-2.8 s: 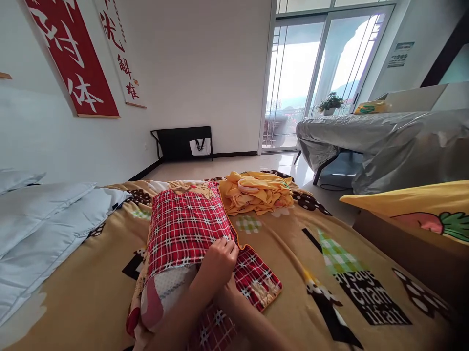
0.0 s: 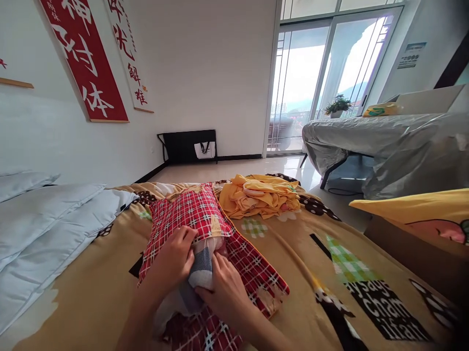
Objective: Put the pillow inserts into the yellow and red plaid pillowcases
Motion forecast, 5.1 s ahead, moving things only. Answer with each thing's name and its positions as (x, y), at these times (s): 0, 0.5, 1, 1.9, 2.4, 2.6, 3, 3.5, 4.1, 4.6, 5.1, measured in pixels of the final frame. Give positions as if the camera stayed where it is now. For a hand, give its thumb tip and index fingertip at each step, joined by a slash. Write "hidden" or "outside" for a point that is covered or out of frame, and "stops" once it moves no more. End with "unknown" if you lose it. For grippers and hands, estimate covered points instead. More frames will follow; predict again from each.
red plaid pillowcase: (192, 220) (190, 230) (191, 239) (198, 227) (200, 233) (198, 229) (197, 231) (204, 262) (205, 263) (207, 251) (204, 280)
patterned pillow insert: (194, 273) (183, 285) (190, 277) (201, 263) (213, 267) (207, 264) (213, 266) (206, 216) (215, 225) (195, 269) (195, 269)
left hand: (188, 248)/(199, 240) (212, 246)/(217, 246) (230, 264)/(235, 264) (170, 249)/(176, 251) (189, 274)/(192, 285) (177, 262)/(181, 268) (230, 302)/(233, 296) (205, 236)/(219, 224) (213, 243)/(225, 235) (219, 264)/(224, 259) (154, 311)/(144, 326)

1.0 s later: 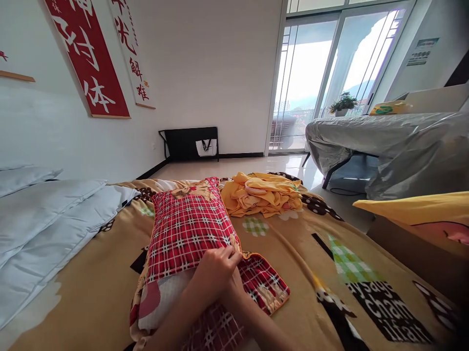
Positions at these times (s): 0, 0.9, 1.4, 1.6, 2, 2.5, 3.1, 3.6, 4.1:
red plaid pillowcase: (192, 236) (199, 224) (201, 230) (199, 226) (199, 228) (205, 259) (206, 260) (209, 248) (205, 277)
patterned pillow insert: (191, 273) (202, 260) (214, 264) (208, 262) (214, 263) (208, 214) (216, 222) (197, 266) (197, 266)
left hand: (231, 261)/(236, 261) (171, 246)/(177, 248) (190, 270)/(193, 282) (178, 258)/(182, 265) (231, 299)/(234, 293) (206, 234)/(220, 222) (214, 240)/(226, 232) (220, 261)/(225, 256) (155, 307)/(145, 321)

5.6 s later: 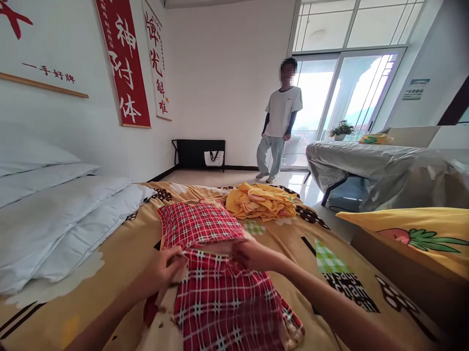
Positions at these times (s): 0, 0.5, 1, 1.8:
red plaid pillowcase: (213, 263) (214, 269) (217, 276) (229, 266)
left hand: (183, 263)/(176, 276) (171, 269)/(161, 279) (172, 292)/(165, 300) (171, 252)/(165, 270)
right hand: (239, 252)/(237, 254) (252, 252)/(253, 256) (257, 250)/(258, 254) (259, 214)/(256, 215)

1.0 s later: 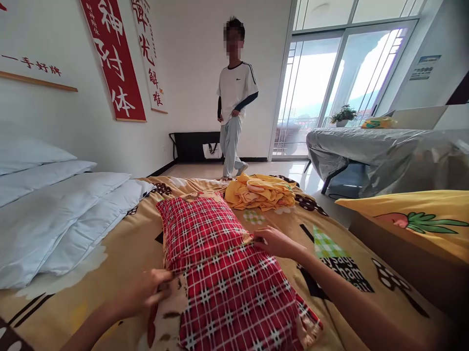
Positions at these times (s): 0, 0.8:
red plaid pillowcase: (216, 265) (227, 255)
left hand: (172, 282)/(166, 289) (168, 244)/(163, 261)
right hand: (255, 239)/(256, 242) (256, 204)/(254, 205)

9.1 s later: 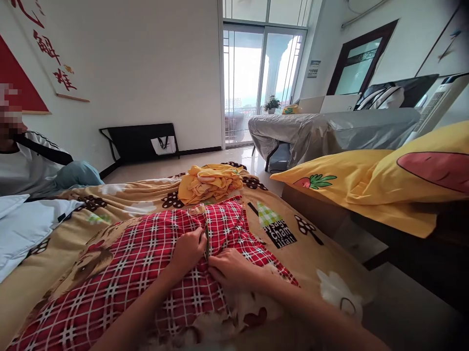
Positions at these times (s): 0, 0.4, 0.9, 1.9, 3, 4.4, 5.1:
red plaid pillowcase: (163, 273) (166, 270) (161, 257) (169, 253) (166, 257) (174, 256) (177, 256)
left hand: (203, 232)/(203, 240) (209, 249)/(205, 263) (222, 284)/(216, 293) (211, 220)/(205, 230) (212, 221)/(202, 233) (204, 201)/(198, 211) (203, 230)/(212, 233)
right hand: (211, 266)/(218, 272) (218, 211)/(221, 217) (219, 230)/(223, 236) (217, 222)/(216, 226) (217, 230)/(213, 237) (224, 239)/(224, 252) (223, 226)/(222, 237)

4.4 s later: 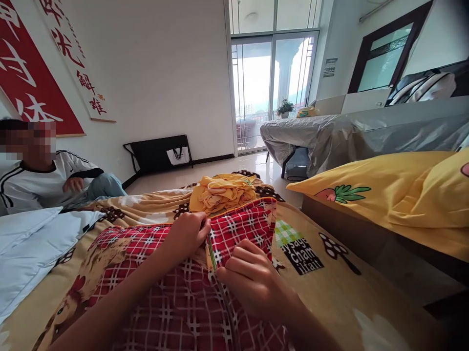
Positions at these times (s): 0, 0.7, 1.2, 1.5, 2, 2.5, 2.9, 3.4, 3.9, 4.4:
red plaid pillowcase: (172, 288) (176, 288) (175, 290) (174, 290) (172, 289) (172, 285) (171, 288) (172, 286) (182, 282) (187, 281)
left hand: (209, 221)/(203, 231) (206, 255)/(216, 260) (204, 259)/(214, 259) (209, 262)/(220, 261) (218, 277)/(229, 277) (217, 291)/(221, 293) (225, 311)/(228, 301) (221, 306)/(227, 302) (220, 229)/(228, 232) (213, 219)/(217, 224)
right hand: (227, 271)/(228, 287) (228, 252)/(227, 266) (225, 247)/(225, 257) (222, 239)/(225, 249) (222, 231)/(223, 236) (222, 231)/(224, 234) (222, 231)/(224, 237) (222, 231)/(223, 236) (222, 231)/(221, 234) (223, 233)/(223, 241)

